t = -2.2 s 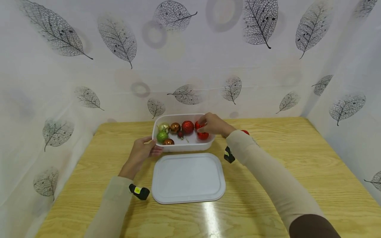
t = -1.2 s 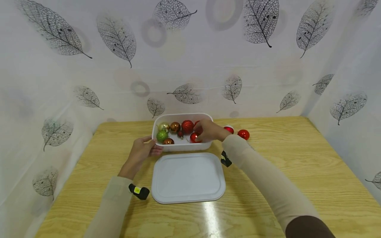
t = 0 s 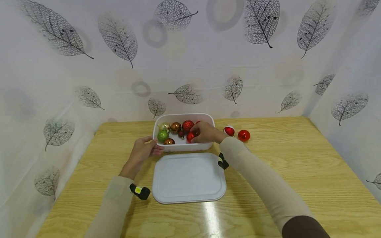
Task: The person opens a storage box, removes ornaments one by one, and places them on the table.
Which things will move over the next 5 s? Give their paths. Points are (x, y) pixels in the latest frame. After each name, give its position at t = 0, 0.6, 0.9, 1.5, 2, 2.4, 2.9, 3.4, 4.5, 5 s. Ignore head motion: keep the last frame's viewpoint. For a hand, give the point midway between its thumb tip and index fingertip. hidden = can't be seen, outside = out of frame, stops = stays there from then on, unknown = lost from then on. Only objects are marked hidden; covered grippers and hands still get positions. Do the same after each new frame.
shiny red ball ornament: (192, 138) (195, 130) (201, 125) (218, 121) (237, 121) (251, 125) (257, 133) (256, 135) (259, 137) (259, 137)
right hand: (191, 137) (193, 131) (198, 127) (217, 121) (236, 120) (251, 124) (257, 131) (257, 133) (262, 129) (253, 123)

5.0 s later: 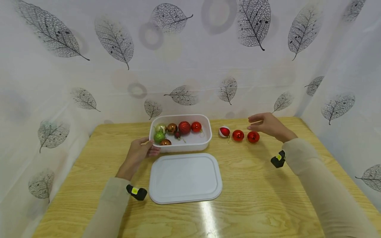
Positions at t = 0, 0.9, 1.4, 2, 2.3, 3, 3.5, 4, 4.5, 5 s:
right hand: (248, 123) (214, 126) (200, 129) (194, 128) (194, 126) (193, 126) (193, 126) (190, 133) (190, 131) (191, 124)

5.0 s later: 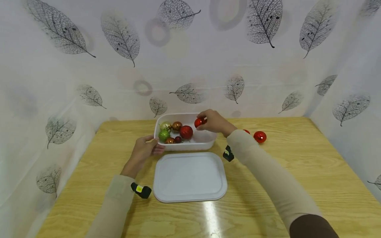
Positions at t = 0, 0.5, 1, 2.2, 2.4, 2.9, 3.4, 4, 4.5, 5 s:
shiny red ball ornament: (199, 123) (211, 119) (229, 118) (269, 127) (273, 130) (275, 139) (274, 139) (274, 141) (275, 144) (275, 144)
right hand: (197, 123) (208, 118) (227, 117) (267, 126) (271, 129) (272, 137) (271, 138) (274, 134) (269, 125) (247, 120)

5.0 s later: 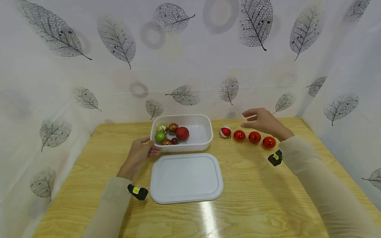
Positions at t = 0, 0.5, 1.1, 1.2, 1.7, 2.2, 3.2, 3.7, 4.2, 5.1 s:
large red glitter ball ornament: (182, 134) (182, 134) (182, 134) (182, 134) (182, 134) (182, 133) (182, 131) (186, 125) (196, 121) (220, 126)
right hand: (241, 120) (215, 123) (195, 130) (192, 132) (186, 134) (183, 132) (181, 131) (184, 126) (194, 121) (220, 126)

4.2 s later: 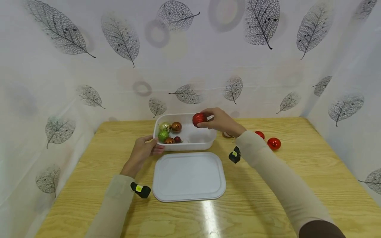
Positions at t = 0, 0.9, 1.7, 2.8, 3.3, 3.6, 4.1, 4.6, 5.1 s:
large red glitter ball ornament: (199, 120) (224, 126) (230, 144) (226, 143) stops
right hand: (198, 120) (223, 125) (228, 144) (228, 142) (231, 137) (228, 132) (210, 128) (196, 129) (186, 135)

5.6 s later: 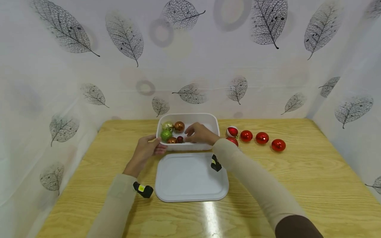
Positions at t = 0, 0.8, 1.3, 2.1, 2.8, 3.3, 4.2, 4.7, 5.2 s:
small dark red ball ornament: (180, 139) (180, 139) (179, 139) (182, 135) (200, 121) (219, 120) (244, 139) (243, 149) (243, 148)
right hand: (184, 137) (179, 137) (178, 140) (181, 135) (200, 120) (219, 120) (244, 139) (243, 148) (244, 147)

